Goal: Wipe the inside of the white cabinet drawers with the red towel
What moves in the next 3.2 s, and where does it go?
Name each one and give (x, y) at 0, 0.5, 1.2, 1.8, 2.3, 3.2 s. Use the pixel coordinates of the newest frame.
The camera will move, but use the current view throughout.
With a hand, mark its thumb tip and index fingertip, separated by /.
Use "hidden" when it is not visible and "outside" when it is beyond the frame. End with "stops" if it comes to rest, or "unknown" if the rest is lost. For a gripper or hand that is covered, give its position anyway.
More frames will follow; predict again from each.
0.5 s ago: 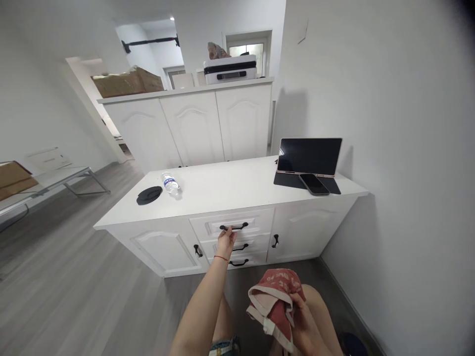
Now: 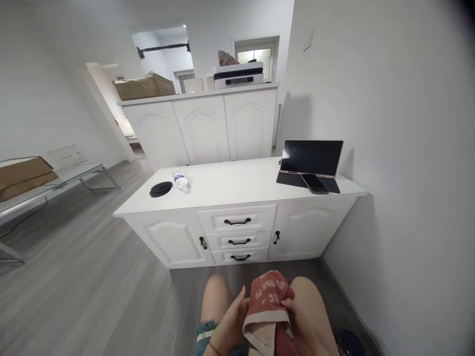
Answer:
red towel: (268, 311) outside outside (263, 338) (266, 301) (269, 258)
right hand: (276, 302)/(269, 305) (257, 328)/(249, 338) (267, 336)/(254, 339) (268, 337)/(271, 343) unknown

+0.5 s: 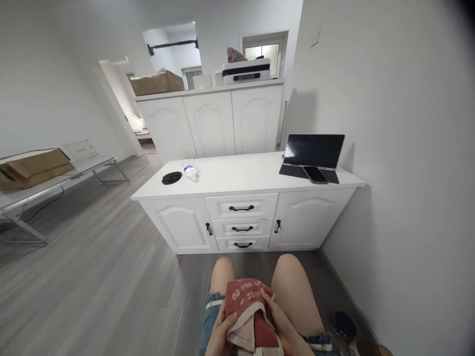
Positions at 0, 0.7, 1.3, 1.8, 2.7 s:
red towel: (249, 314) (259, 314) (262, 300) (265, 273) (270, 240)
left hand: (236, 310)/(231, 289) (244, 313)/(242, 294) (246, 301)/(246, 296) (239, 250)/(235, 247) (241, 231)/(240, 230)
right hand: (257, 289)/(250, 297) (265, 295)/(254, 299) (266, 298)/(269, 303) unknown

